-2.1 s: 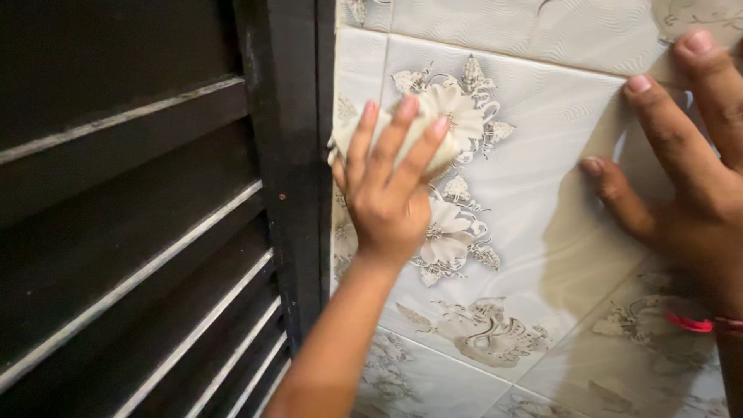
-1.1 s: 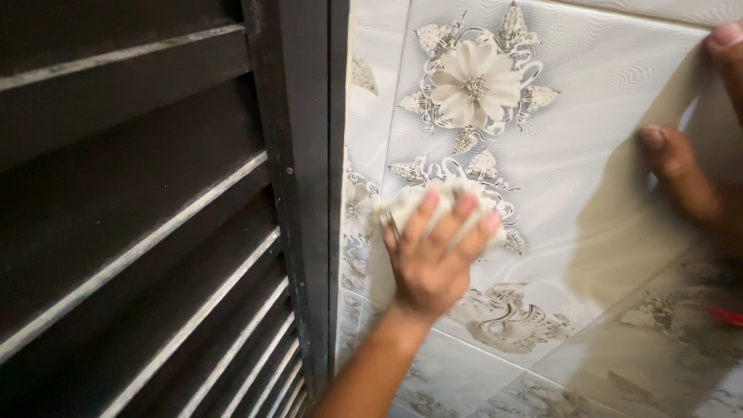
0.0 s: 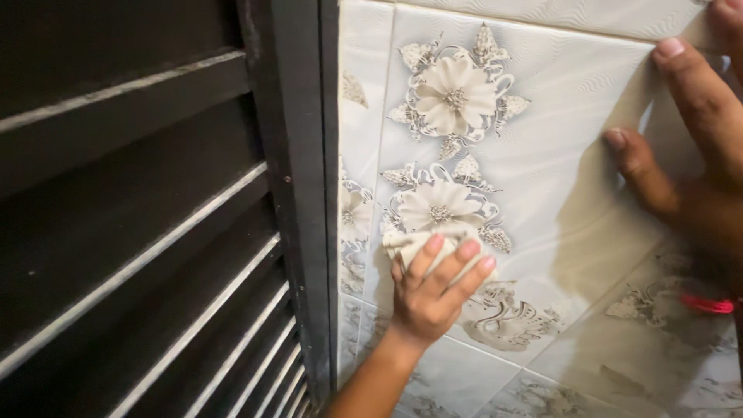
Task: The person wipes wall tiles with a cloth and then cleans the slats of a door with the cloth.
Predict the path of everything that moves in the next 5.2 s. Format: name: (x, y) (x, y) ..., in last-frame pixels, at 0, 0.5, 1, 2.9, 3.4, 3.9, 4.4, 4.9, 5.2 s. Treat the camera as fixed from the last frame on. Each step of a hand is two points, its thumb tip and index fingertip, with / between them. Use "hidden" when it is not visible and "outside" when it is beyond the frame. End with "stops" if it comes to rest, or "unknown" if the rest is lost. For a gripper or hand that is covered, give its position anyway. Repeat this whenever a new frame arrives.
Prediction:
off-white cleaning cloth: (438, 255) (415, 102) (444, 247) (381, 218) (397, 282) (394, 214) (435, 285) (416, 167) (449, 250)
left hand: (475, 268)/(493, 261) (426, 123)/(468, 95) (487, 264)/(507, 259) (401, 222)/(419, 205) (411, 287)/(431, 274) (411, 223)/(436, 205) (467, 290)/(485, 285) (444, 187)/(468, 175) (477, 259)/(502, 248)
right hand: (622, 137)/(663, 52) (616, 131)/(655, 51) (605, 127)/(649, 45) unknown

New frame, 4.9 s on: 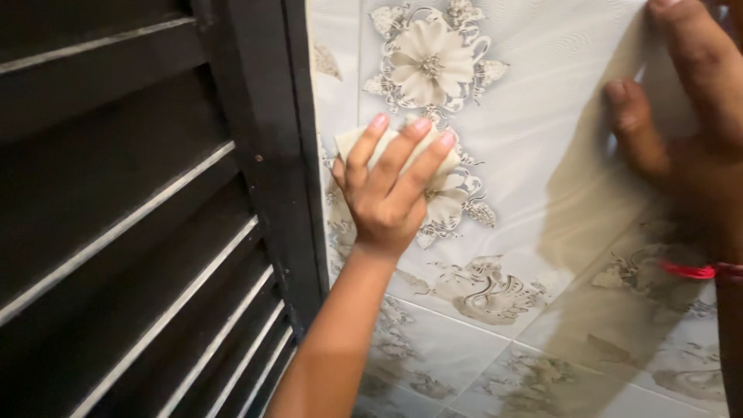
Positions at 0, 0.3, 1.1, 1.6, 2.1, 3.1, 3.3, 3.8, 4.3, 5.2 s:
off-white cleaning cloth: (397, 149) (437, 237) (405, 224) (416, 243) (440, 246) (502, 312) (458, 303) (466, 282) (457, 368) (426, 390)
left hand: (428, 170)/(454, 156) (467, 245)/(493, 233) (436, 230)/(454, 219) (462, 257)/(475, 255) (477, 257)/(484, 241) (545, 332)/(555, 325) (502, 326)/(514, 316) (508, 290)/(524, 280) (444, 357)/(445, 332) (419, 392)/(420, 359)
right hand: (631, 85)/(672, 23) (645, 92)/(666, 29) (655, 97)/(667, 32) (657, 100)/(668, 35) (656, 102)/(661, 38) (571, 174)/(574, 97) (549, 213)/(549, 155) (548, 214)/(547, 165) (568, 232)/(563, 198) (436, 410)/(442, 382)

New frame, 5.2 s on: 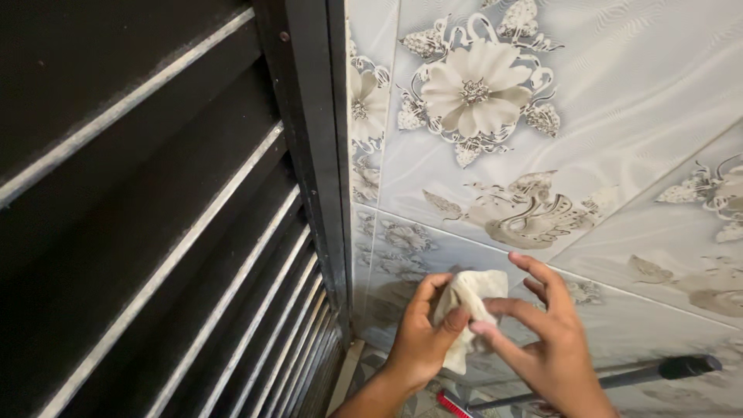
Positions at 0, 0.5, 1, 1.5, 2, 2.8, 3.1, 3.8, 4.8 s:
off-white cleaning cloth: (471, 309) (486, 329) (526, 360) (509, 342) (506, 321) (513, 341) (498, 337) (389, 138) (403, 174)
left hand: (466, 311)/(462, 280) (476, 326)/(469, 271) (498, 348)/(487, 328) (501, 338)/(485, 319) (498, 328)/(492, 309) (500, 328)/(488, 290) (477, 318)/(459, 275) (410, 161)/(385, 140) (423, 180)/(428, 174)
right hand: (482, 328)/(491, 303) (498, 340)/(507, 315) (535, 314)/(531, 306) (521, 349)/(549, 338) (525, 332)/(530, 319) (526, 345)/(504, 300) (504, 329)/(495, 309) (547, 218)/(599, 187) (536, 215)/(578, 184)

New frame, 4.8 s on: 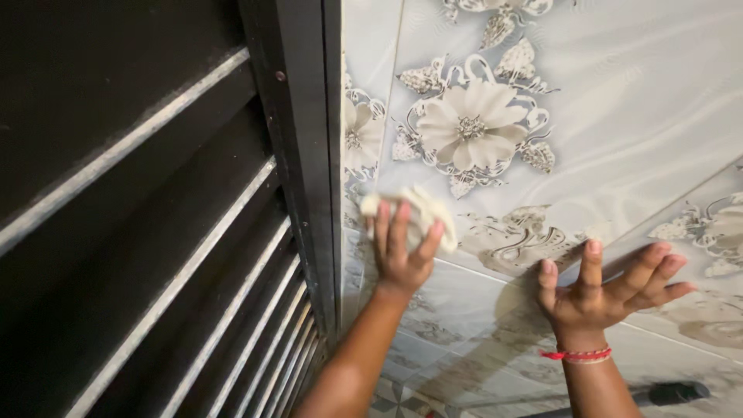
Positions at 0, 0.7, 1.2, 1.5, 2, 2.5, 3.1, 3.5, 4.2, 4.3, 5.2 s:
off-white cleaning cloth: (411, 217) (418, 199) (399, 200) (438, 201) (422, 225) (475, 245) (427, 216) (489, 258) (485, 223) (488, 230) (512, 398)
left hand: (432, 223)/(438, 220) (429, 211)/(440, 198) (403, 224)/(396, 193) (447, 216)/(454, 197) (442, 240)/(457, 228) (476, 258)/(500, 252) (433, 236)/(425, 208) (505, 277)/(524, 268) (498, 249)/(514, 224) (501, 255)/(522, 233) (499, 403)/(483, 366)
right hand: (548, 266)/(594, 240) (547, 267)/(590, 236) (547, 265)/(588, 233) (549, 266)/(589, 234) (548, 266)/(586, 233) (551, 262)/(585, 233) (549, 261)/(576, 230) (551, 266)/(573, 228) (551, 263)/(578, 235) (552, 263)/(579, 238) (547, 398)/(537, 367)

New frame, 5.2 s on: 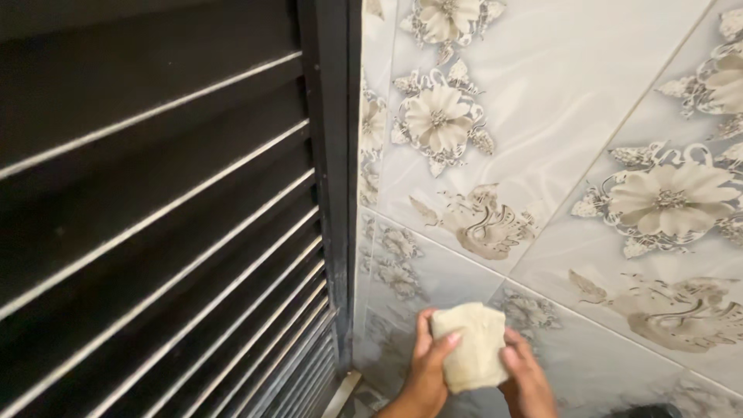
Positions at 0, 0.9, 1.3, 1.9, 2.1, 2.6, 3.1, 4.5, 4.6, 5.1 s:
off-white cleaning cloth: (470, 345) (398, 374) (317, 374) (333, 260) (333, 229) (282, 115) (245, 101) (225, 29) outside (257, 129)
left hand: (452, 334)/(444, 309) (380, 364)/(373, 338) (285, 400)/(281, 396) (252, 391)/(252, 375) (253, 381)/(253, 362) (199, 260)/(203, 219) (178, 146)/(142, 84) (190, 143)/(153, 85) (191, 144)/(152, 85) (190, 149)/(141, 83)
right hand: (505, 354)/(501, 331) (389, 371)/(379, 349) (293, 361)/(289, 341) (318, 262)/(336, 232) (320, 227)/(339, 199) (285, 127)/(285, 79) (236, 112)/(224, 73) (201, 36)/outside outside (232, 138)/(225, 109)

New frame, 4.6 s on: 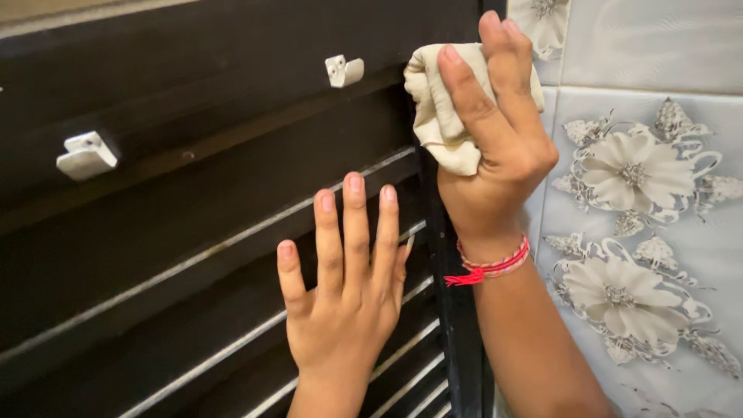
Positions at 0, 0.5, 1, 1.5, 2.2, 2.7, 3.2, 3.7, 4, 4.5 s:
off-white cleaning cloth: (462, 102) (465, 228) (457, 115) (454, 210) (459, 228) (444, 99) (459, 244) (443, 142) (456, 254) (445, 137)
left hand: (400, 241)/(382, 187) (402, 247)/(374, 186) (402, 248)/(375, 187) (396, 247)/(370, 185) (388, 241)/(366, 186) (386, 241)/(363, 186) (386, 237)/(369, 183) (378, 237)/(363, 185) stops
right hand: (428, 107)/(445, 65) (433, 235)/(439, 209) (420, 123)/(423, 89) (423, 212)/(432, 188) (432, 230)/(443, 205) (419, 103)/(429, 69) (429, 246)/(442, 223) (424, 143)/(435, 111) (431, 257)/(444, 234) (418, 133)/(420, 103)

